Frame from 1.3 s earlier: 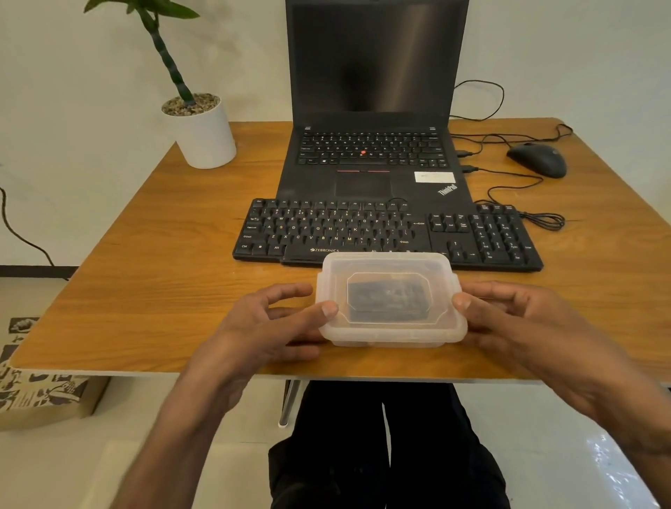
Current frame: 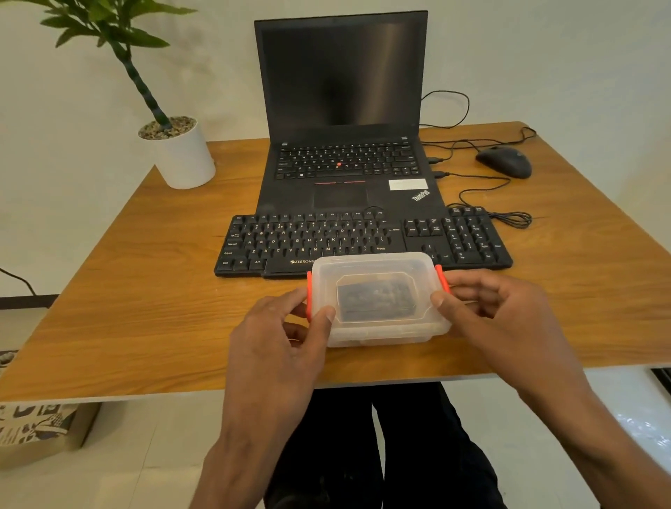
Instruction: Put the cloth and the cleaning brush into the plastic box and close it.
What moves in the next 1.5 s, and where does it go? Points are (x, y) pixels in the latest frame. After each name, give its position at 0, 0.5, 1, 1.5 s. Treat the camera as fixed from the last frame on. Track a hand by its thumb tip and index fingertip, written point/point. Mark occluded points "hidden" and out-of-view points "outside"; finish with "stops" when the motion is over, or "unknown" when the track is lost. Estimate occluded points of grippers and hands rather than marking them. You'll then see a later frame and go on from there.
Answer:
clear plastic box with lid and red latches: (379, 299) (524, 247) (628, 220) (615, 223)
left hand: (331, 302)/(315, 278) (459, 226)/(444, 204) (560, 186)/(554, 173) (558, 184)/(556, 172)
right hand: (437, 297)/(437, 275) (583, 275)/(602, 229) (670, 242)/outside (634, 251)/(643, 233)

